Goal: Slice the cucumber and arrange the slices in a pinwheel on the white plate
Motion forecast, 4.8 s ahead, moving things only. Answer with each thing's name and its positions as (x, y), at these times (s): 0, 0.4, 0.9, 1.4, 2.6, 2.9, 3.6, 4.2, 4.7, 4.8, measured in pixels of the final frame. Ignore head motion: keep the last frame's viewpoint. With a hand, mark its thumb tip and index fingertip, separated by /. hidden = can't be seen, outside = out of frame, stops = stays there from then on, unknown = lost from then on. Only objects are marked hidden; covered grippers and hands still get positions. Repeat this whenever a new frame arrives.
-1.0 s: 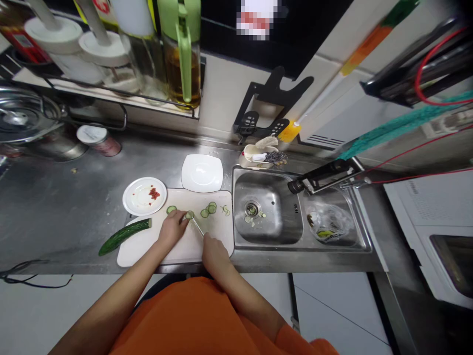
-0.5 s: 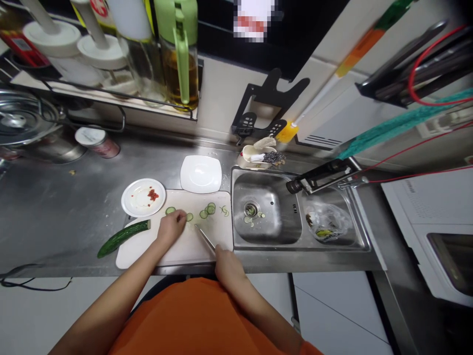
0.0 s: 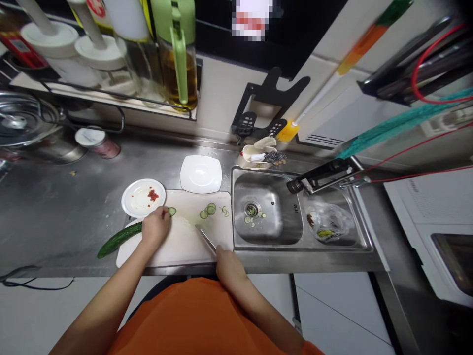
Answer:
kitchen knife with black handle: (211, 246) (212, 245) (211, 245) (212, 245) (203, 232) (201, 231) (211, 243) stops
cucumber slice: (203, 214) (203, 214) (204, 216) (191, 215) (190, 215) (190, 215) (175, 211) (172, 211) stops
left hand: (167, 213)/(167, 211) (190, 213)/(191, 207) (200, 216)/(203, 214) (186, 215)/(188, 215) (187, 218)/(189, 213) (187, 218)/(188, 213) (173, 211)/(172, 213) (175, 211)/(177, 209) (209, 210)/(211, 209) (209, 211)/(211, 209)
right hand: (226, 259)/(218, 254) (226, 259)/(218, 255) (226, 258)/(218, 255) (227, 259)/(218, 254) (214, 244)/(208, 240) (212, 243)/(206, 240) (225, 257)/(217, 253) stops

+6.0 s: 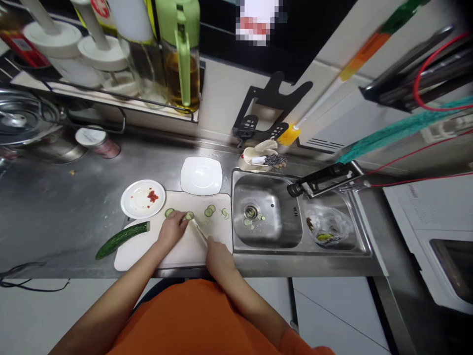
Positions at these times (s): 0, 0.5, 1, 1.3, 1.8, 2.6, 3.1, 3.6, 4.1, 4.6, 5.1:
kitchen knife with black handle: (204, 236) (202, 233) (202, 233) (208, 243) (210, 244) (209, 244) (211, 247) (211, 247) (209, 241) (202, 234) (202, 235)
cucumber slice: (189, 216) (189, 216) (189, 215) (190, 216) (171, 213) stops
cucumber slice: (208, 212) (208, 212) (208, 212) (208, 212) (208, 212) (208, 212) (209, 212) (198, 216) (190, 216) stops
left hand: (187, 218)/(188, 214) (187, 219)/(188, 214) (187, 218)/(188, 213) (187, 218)/(188, 213) (167, 214)/(167, 213) (185, 212)/(186, 207) (205, 213)/(206, 210) (193, 216)/(195, 215) (186, 220)/(189, 215) stops
right hand: (216, 249)/(209, 244) (213, 246)/(207, 242) (212, 247)/(206, 243) (221, 257)/(213, 252) (221, 259)/(214, 253) (222, 258)/(215, 254) (225, 260)/(217, 256) (225, 258)/(217, 255) (221, 255)/(213, 249) (213, 247)/(207, 244) (212, 248)/(206, 245)

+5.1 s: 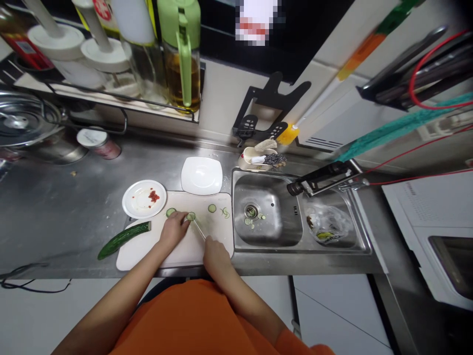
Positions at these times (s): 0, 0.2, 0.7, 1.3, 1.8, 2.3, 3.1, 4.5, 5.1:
kitchen knife with black handle: (203, 234) (209, 241) (213, 247) (213, 246) (212, 247) (212, 246) (213, 246) (203, 233) (212, 246)
cucumber slice: (191, 216) (191, 216) (191, 217) (173, 212) stops
cucumber slice: (212, 208) (212, 208) (212, 208) (212, 208) (212, 208) (213, 209) (190, 216) stops
left hand: (188, 219)/(188, 213) (187, 216)/(189, 213) (186, 216)/(187, 218) (168, 213)/(168, 213) (194, 210)/(195, 207) (208, 210)/(210, 208) (185, 216)/(189, 217) (187, 219)/(188, 214) (187, 216)/(186, 219)
right hand: (213, 247)/(207, 244) (221, 255)/(214, 251) (225, 260)/(217, 256) (225, 259)/(218, 255) (226, 260)/(218, 256) (225, 260)/(219, 256) (226, 258)/(219, 255) (213, 246)/(207, 242) (225, 259)/(217, 255)

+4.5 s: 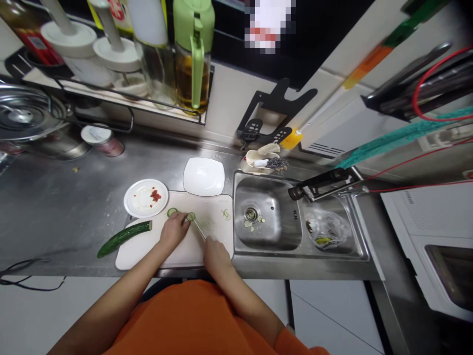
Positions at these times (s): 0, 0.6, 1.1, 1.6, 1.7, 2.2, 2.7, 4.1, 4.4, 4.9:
kitchen knife with black handle: (203, 235) (213, 248) (214, 249) (214, 250) (216, 252) (233, 229) (229, 225) (226, 264) stops
square white plate: (204, 177) (204, 177) (204, 177) (204, 177) (204, 177) (204, 177) (204, 177) (206, 179) (205, 199) (204, 212)
cucumber slice: (191, 217) (192, 218) (174, 212) stops
left hand: (188, 219)/(189, 215) (188, 217)/(187, 219) (169, 211)/(169, 213) (169, 212)/(169, 214) (169, 212)/(169, 214) (173, 215)/(174, 214) (174, 215)/(175, 215) (187, 187)/(185, 187) (185, 208)/(181, 210) (183, 222)/(180, 223)
right hand: (213, 248)/(207, 244) (225, 262)/(217, 257) (225, 262)/(218, 257) (225, 262)/(217, 257) (224, 262)/(218, 258) (229, 250)/(229, 230) (222, 241)/(224, 224) (228, 191)/(224, 190) (229, 211)/(226, 210) (226, 226)/(224, 224)

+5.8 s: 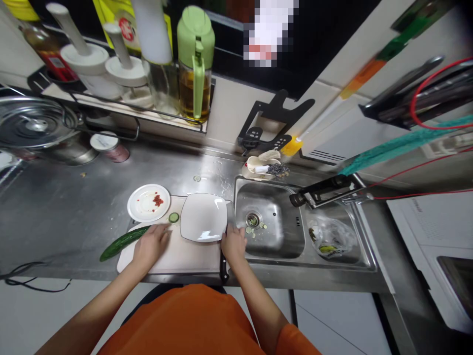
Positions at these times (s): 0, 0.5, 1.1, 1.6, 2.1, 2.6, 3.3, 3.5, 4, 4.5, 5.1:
cucumber slice: (174, 217) (174, 217) (174, 217) (175, 217) (175, 218) (175, 217) (175, 218) (175, 218) (175, 218) (197, 229) (204, 227)
left hand: (168, 231)/(169, 224) (169, 218)/(169, 218) (170, 218)/(170, 217) (171, 217)/(171, 217) (171, 217)/(171, 215) (171, 218)/(171, 217) (171, 218)/(173, 215) (171, 220)/(174, 216) (171, 218)/(172, 217) (195, 227)/(194, 222) (202, 222)/(202, 224)
right hand: (226, 234)/(227, 230) (222, 239)/(223, 233) (221, 239)/(220, 236) (222, 239)/(221, 237) (222, 239)/(221, 237) (222, 240)/(221, 238) (222, 239)/(220, 237) (222, 239)/(220, 237) (220, 239)/(218, 238) (201, 226)/(199, 221) (209, 226)/(205, 225)

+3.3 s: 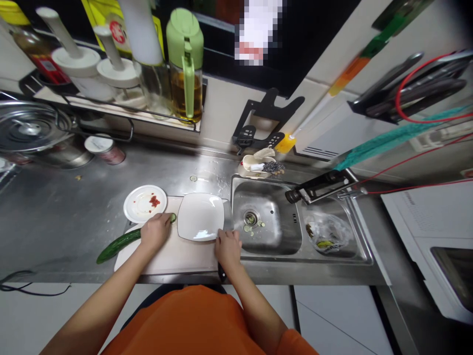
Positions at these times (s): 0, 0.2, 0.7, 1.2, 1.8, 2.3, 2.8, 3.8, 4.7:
cucumber slice: (172, 218) (172, 218) (172, 218) (194, 228) (201, 226) (203, 217) (203, 203) (202, 201) hidden
left hand: (168, 218)/(170, 216) (168, 221)/(171, 216) (168, 218)/(169, 218) (192, 226)/(191, 221) (199, 221)/(199, 223) (201, 212)/(199, 211) (201, 196)/(201, 196) stops
right hand: (219, 238)/(218, 235) (220, 238)/(218, 236) (218, 238)/(216, 237) (198, 225)/(196, 220) (206, 225)/(202, 224) (207, 217)/(206, 216) (209, 203)/(207, 202) (204, 206)/(202, 201) (204, 208)/(202, 202)

